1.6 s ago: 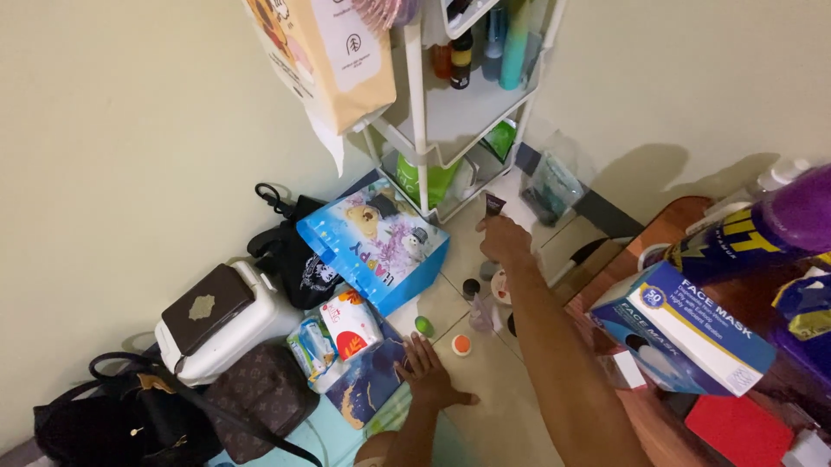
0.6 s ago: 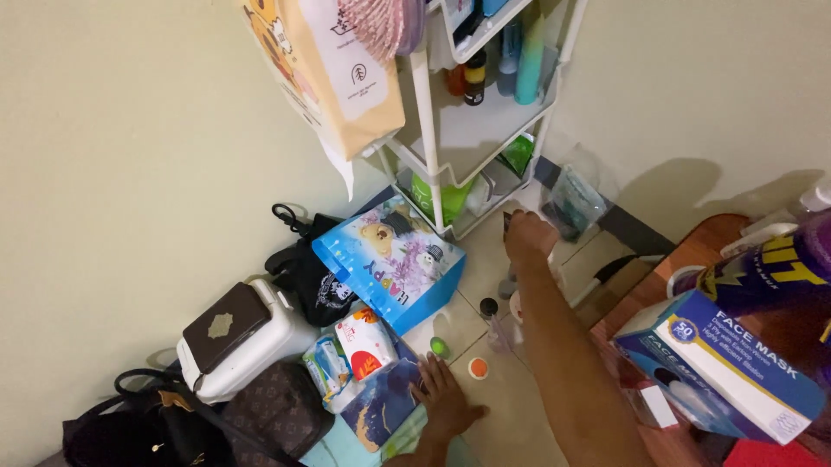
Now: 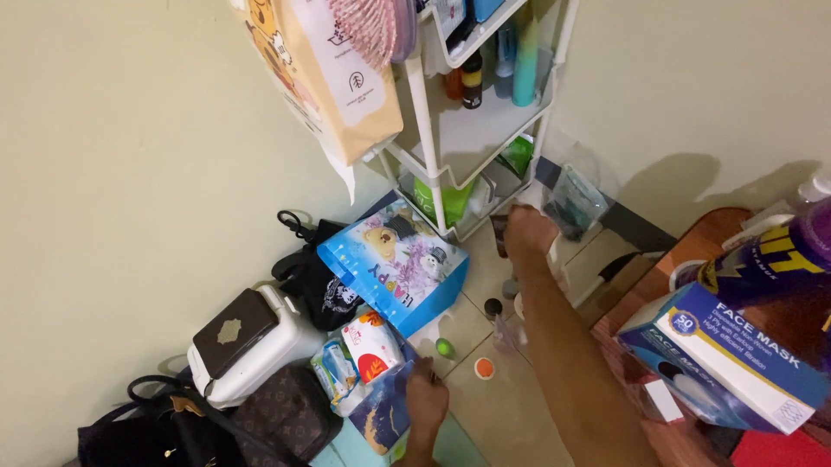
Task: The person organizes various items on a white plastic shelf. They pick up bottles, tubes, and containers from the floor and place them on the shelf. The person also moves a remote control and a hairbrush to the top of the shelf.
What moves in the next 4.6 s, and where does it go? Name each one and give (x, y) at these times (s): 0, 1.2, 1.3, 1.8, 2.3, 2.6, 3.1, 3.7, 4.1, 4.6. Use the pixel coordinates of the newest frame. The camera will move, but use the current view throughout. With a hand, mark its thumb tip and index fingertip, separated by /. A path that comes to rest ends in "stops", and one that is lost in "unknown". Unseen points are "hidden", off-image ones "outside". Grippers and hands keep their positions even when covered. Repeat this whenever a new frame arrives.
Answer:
dark brown tube: (500, 233) (464, 176) (467, 173) (527, 99) (502, 79) (497, 82) stops
white tissue: (553, 253) hidden hidden (530, 122) hidden hidden hidden hidden hidden (492, 247)
left hand: (436, 375)/(436, 356) (469, 217)/(466, 207) (470, 217)/(463, 199) (468, 270)/(470, 254) (460, 280)/(465, 267) (460, 277)/(466, 267) (461, 282)/(464, 270) (454, 295)/(457, 283) (447, 331)/(434, 305) (452, 349)/(449, 327)
right hand: (517, 226)/(517, 222) (453, 207)/(464, 176) (454, 193)/(467, 168) (506, 106)/(519, 96) (490, 94)/(505, 71) (492, 92)/(501, 70) (491, 91)/(498, 69) (519, 116)/(530, 90) (477, 202)/(475, 177) (488, 241)/(482, 217)

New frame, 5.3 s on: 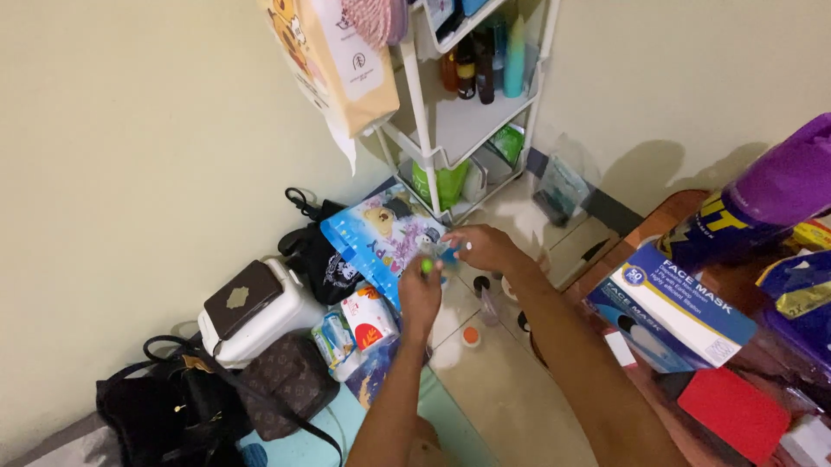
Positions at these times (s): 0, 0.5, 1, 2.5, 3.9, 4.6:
small yellow bottle with green cap: (430, 266) (444, 240) (464, 200) (506, 81) (500, 77) (502, 90)
white tissue: hidden hidden hidden (522, 96) (519, 96) (506, 177)
left hand: (441, 263)/(435, 266) (434, 240)/(422, 229) (466, 339)/(456, 324) (494, 394)/(450, 331) stops
right hand: (457, 253)/(445, 238) (452, 250)/(453, 225) (455, 212)/(467, 193) (505, 89)/(516, 75) (507, 88)/(520, 61) (505, 182)/(502, 154)

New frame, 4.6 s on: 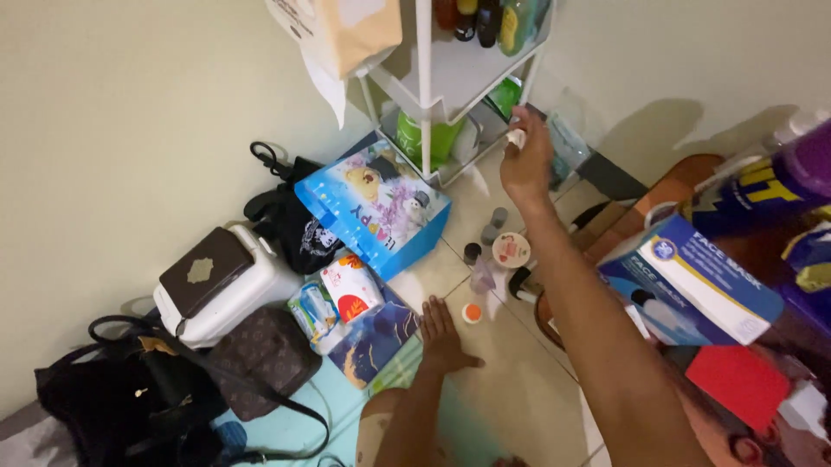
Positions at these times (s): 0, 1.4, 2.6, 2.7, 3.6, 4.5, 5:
white bottle with orange cap: (471, 313) (397, 219) (388, 217) (391, 215) (416, 199) (463, 141) (490, 91)
white tissue: (515, 137) (417, 244) (436, 225) (436, 216) (477, 199) (478, 164) hidden
left hand: (486, 368)/(441, 302) (398, 237)/(395, 216) (371, 219)/(379, 198) (377, 216)/(383, 194) (406, 207)/(396, 180) (440, 256)/(430, 237) (492, 334)/(450, 285)
right hand: (513, 144)/(514, 110) (419, 240)/(408, 238) (433, 221)/(432, 229) (442, 206)/(433, 208) (477, 163)/(464, 160) (447, 160)/(469, 132) (474, 105)/(504, 82)

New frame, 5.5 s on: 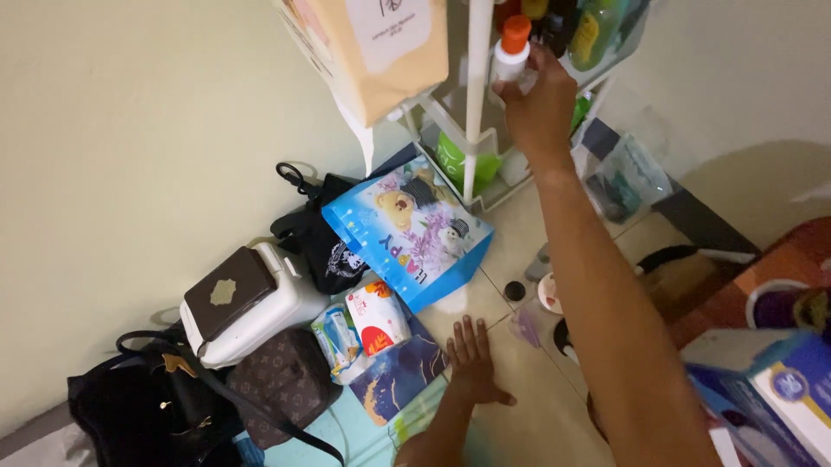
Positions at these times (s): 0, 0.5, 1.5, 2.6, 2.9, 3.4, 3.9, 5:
white bottle with orange cap: (509, 58) hidden hidden (494, 28) stops
translucent purple tube: (526, 326) (526, 326) (526, 326) (526, 326) (526, 326) (526, 326) (526, 326) (470, 292)
white tissue: hidden hidden hidden (551, 149) (543, 221) (538, 283) hidden (530, 300)
left hand: (516, 405)/(481, 322) (515, 398)/(481, 321) (519, 398)/(482, 321) (525, 403)/(481, 322) (517, 412)/(479, 325) (518, 417)/(483, 331) (537, 374)/(500, 321) (497, 311)/(467, 293)
right hand: (493, 81)/(518, 43) (492, 44)/(508, 41) (483, 67)/(507, 48) (592, 122)/(600, 88) (560, 178)/(553, 159) (521, 253)/(507, 240) (521, 259)/(512, 245) (512, 298)/(482, 267)

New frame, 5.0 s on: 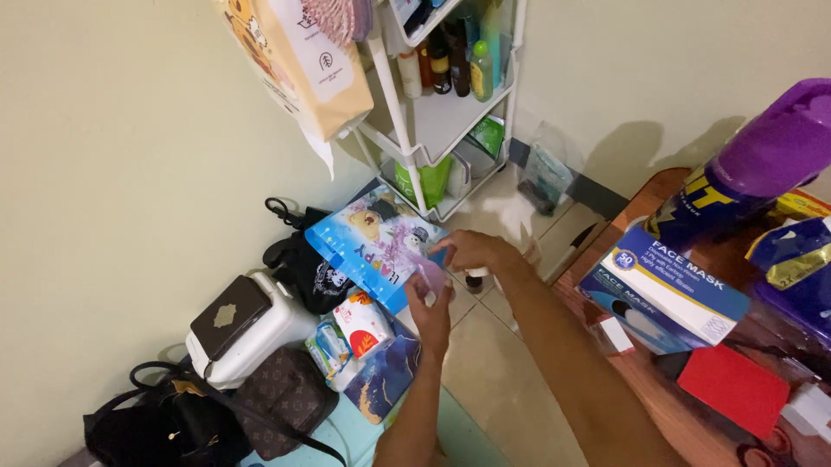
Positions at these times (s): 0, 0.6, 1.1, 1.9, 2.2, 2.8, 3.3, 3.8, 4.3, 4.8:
translucent purple tube: (428, 274) (423, 245) (442, 198) (467, 112) (453, 94) (426, 89) (425, 88) (426, 86) stops
white tissue: (476, 271) (458, 261) (462, 227) (461, 152) (450, 135) (435, 122) hidden hidden hidden (460, 212)
left hand: (449, 281)/(425, 273) (443, 268)/(409, 258) (487, 352)/(455, 321) (492, 388)/(457, 320) (490, 384)/(454, 319) (489, 375)/(454, 317) (486, 373)/(454, 317) (486, 375)/(455, 318) (489, 381)/(455, 319) (454, 363)/(445, 340)
right hand: (460, 270)/(436, 254) (420, 250)/(427, 249) (431, 197)/(443, 187) (464, 109)/(473, 111) (445, 96)/(461, 97) (425, 86)/(426, 75) (426, 96)/(431, 77) (419, 97)/(426, 66) (444, 129)/(446, 104) (445, 176)/(448, 168)

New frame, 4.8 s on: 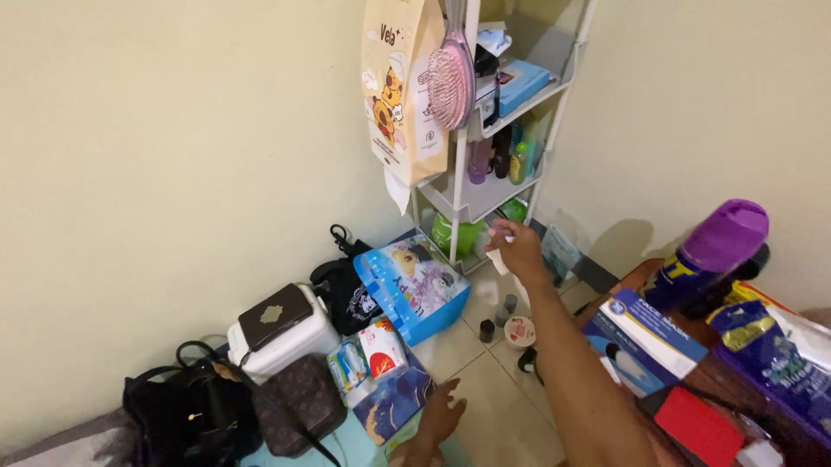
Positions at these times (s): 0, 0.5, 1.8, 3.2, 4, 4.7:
small dark bottle with black cap: (487, 331) (487, 331) (487, 331) (486, 334) (474, 286) (486, 276)
white tissue: (497, 259) (522, 290) (524, 289) (510, 304) (506, 310) (504, 302)
left hand: (466, 398)/(459, 377) (451, 404)/(449, 381) (458, 400)/(453, 374) (492, 341)/(482, 321) (477, 289)/(472, 273) (469, 332)/(456, 317)
right hand: (491, 229)/(492, 225) (507, 258)/(506, 252) (514, 259)/(513, 254) (503, 294)/(501, 266) (486, 298)/(482, 276) (487, 282)/(490, 261)

